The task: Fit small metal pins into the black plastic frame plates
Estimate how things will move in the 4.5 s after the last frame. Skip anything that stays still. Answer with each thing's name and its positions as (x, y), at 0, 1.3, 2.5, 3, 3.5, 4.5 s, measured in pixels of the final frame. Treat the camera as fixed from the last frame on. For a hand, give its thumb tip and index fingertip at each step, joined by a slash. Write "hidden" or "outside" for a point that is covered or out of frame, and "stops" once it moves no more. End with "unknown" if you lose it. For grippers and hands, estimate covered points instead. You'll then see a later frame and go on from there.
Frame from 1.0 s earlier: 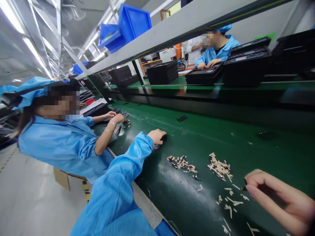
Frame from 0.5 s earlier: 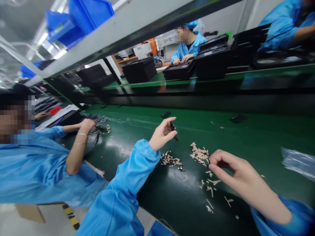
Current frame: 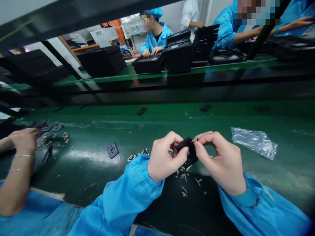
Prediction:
black plastic frame plate: (187, 151) (185, 151) (188, 156) (188, 158) (186, 155) (184, 158)
small black-tipped metal pin: (194, 142) (194, 142) (195, 144) (197, 147) (195, 153) (191, 160)
left hand: (185, 149)/(183, 149) (185, 152)/(186, 152) (187, 154)/(187, 155) (188, 157)/(188, 155) (186, 154)/(190, 154) (188, 157)/(186, 160)
right hand: (197, 143)/(199, 147) (197, 145)/(197, 149) (200, 147)/(200, 151) (201, 150)/(202, 156) (200, 153)/(202, 159) (192, 161)/(197, 169)

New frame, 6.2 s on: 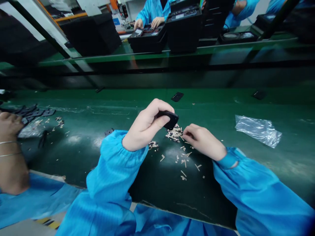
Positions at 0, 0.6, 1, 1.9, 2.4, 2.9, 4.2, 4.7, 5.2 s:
black plastic frame plate: (168, 119) (169, 114) (172, 116) (169, 118) (183, 120) (185, 123) (184, 119) (180, 119) (185, 134)
small gold-backed metal pin: hidden hidden (182, 127) (189, 127) (196, 123) (196, 128) (196, 131) (193, 127) (204, 137)
left hand: (168, 117)/(173, 113) (168, 122)/(173, 125) (177, 128)/(177, 128) (174, 129)/(176, 124) (192, 127)/(194, 129) (192, 129)/(195, 132) (191, 132)/(194, 136) (189, 129)/(189, 132) (200, 136)/(199, 136)
right hand: (185, 135)/(185, 137) (180, 136)/(179, 139) (183, 127)/(184, 129) (190, 128)/(190, 130) (200, 127)/(200, 128) (200, 130)/(197, 130) (200, 132)/(197, 133) (207, 130)/(208, 137) (211, 135)/(209, 140)

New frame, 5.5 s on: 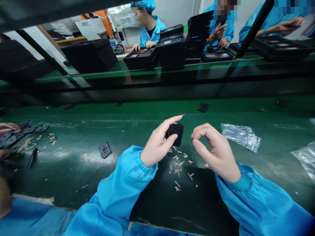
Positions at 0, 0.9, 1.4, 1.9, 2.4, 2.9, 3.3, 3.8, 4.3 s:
black plastic frame plate: (175, 134) (174, 137) (173, 137) (174, 137) (174, 137) (176, 136) (179, 135) (184, 135) (183, 136)
small gold-backed metal pin: (192, 141) (188, 145) (188, 148) (188, 148) (187, 148) (188, 147) (188, 147) (187, 151) (186, 156)
left hand: (178, 136)/(181, 118) (178, 141)/(173, 127) (178, 142)/(175, 128) (178, 143)/(177, 128) (179, 144)/(176, 128) (180, 145)/(177, 128) (181, 145)/(178, 129) (179, 144)/(175, 130) (178, 144)/(172, 131)
right hand: (195, 140)/(196, 143) (191, 147)/(192, 152) (190, 145)/(191, 151) (190, 146)/(192, 151) (190, 148)/(192, 152) (192, 149)/(193, 152) (192, 148)/(193, 152) (192, 155)/(193, 159) (189, 155)/(192, 158)

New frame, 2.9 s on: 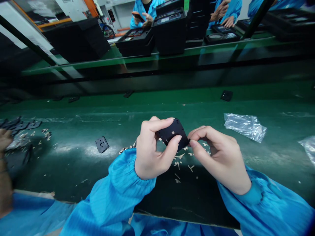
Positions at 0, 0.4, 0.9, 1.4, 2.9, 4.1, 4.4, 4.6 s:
black plastic frame plate: (174, 134) (176, 134) (180, 134) (179, 137) (172, 138) (197, 98) (193, 93) (204, 97)
small gold-backed metal pin: (189, 140) (189, 141) (187, 146) (187, 151) hidden hidden hidden hidden
left hand: (180, 140)/(176, 121) (180, 139)/(177, 122) (179, 138)/(173, 123) (177, 139)/(170, 124) (183, 132)/(176, 124) (143, 155)/(145, 145) (141, 148)/(144, 147) (140, 145)/(143, 146)
right hand: (193, 143)/(194, 147) (193, 142)/(194, 146) (193, 149)/(195, 155) (190, 149)/(193, 154) (190, 145)/(188, 145) (201, 100)/(203, 104) (190, 106)/(192, 106) (184, 130)/(186, 129)

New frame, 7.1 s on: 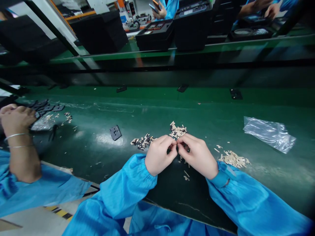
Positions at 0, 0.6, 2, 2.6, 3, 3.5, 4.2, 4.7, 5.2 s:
black plastic frame plate: (115, 132) (115, 132) (115, 132) (115, 132) (115, 132) (115, 132) (118, 133) (144, 130) (194, 126)
small black-tipped metal pin: (177, 143) (177, 143) (176, 144) (173, 142) (173, 144) (175, 147) (183, 143) (181, 144) (199, 133)
left hand: (173, 145)/(175, 149) (174, 144)/(175, 148) (173, 145)/(175, 149) (171, 144)/(173, 147) (170, 148)/(172, 152) (172, 151)/(173, 152) (128, 134)/(123, 128) (127, 120)/(126, 115) (192, 123)/(191, 130)
right hand: (181, 146)/(178, 149) (181, 143)/(181, 148) (182, 145)/(180, 147) (189, 144)/(187, 149) (181, 146)/(184, 151) (182, 146)/(184, 149) (184, 143)/(187, 147) (182, 144)/(185, 148) (201, 132)/(202, 138)

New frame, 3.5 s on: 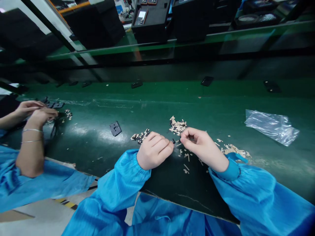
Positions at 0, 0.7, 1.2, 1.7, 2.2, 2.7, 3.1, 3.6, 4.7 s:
black plastic frame plate: (115, 128) (117, 128) (140, 125) (196, 117) (205, 124) (209, 124) (209, 123) (213, 125) (218, 125)
small black-tipped metal pin: (174, 141) (183, 137) (180, 138) (199, 126) (203, 122) (203, 122) (203, 122) (206, 122) (206, 123)
left hand: (172, 145)/(173, 146) (128, 130)/(122, 124) (126, 116)/(125, 110) (191, 117)/(191, 124) (191, 132)/(186, 137) (191, 133)/(187, 140) (190, 133)/(186, 140) (192, 135)/(187, 141) (193, 136)/(188, 142)
right hand: (181, 140)/(184, 143) (184, 137)/(186, 142) (182, 138)/(184, 142) (200, 126)/(202, 131) (204, 124)/(208, 127) (206, 126)/(208, 130) (206, 125)/(206, 129) (208, 126)/(209, 130) (207, 127)/(210, 132)

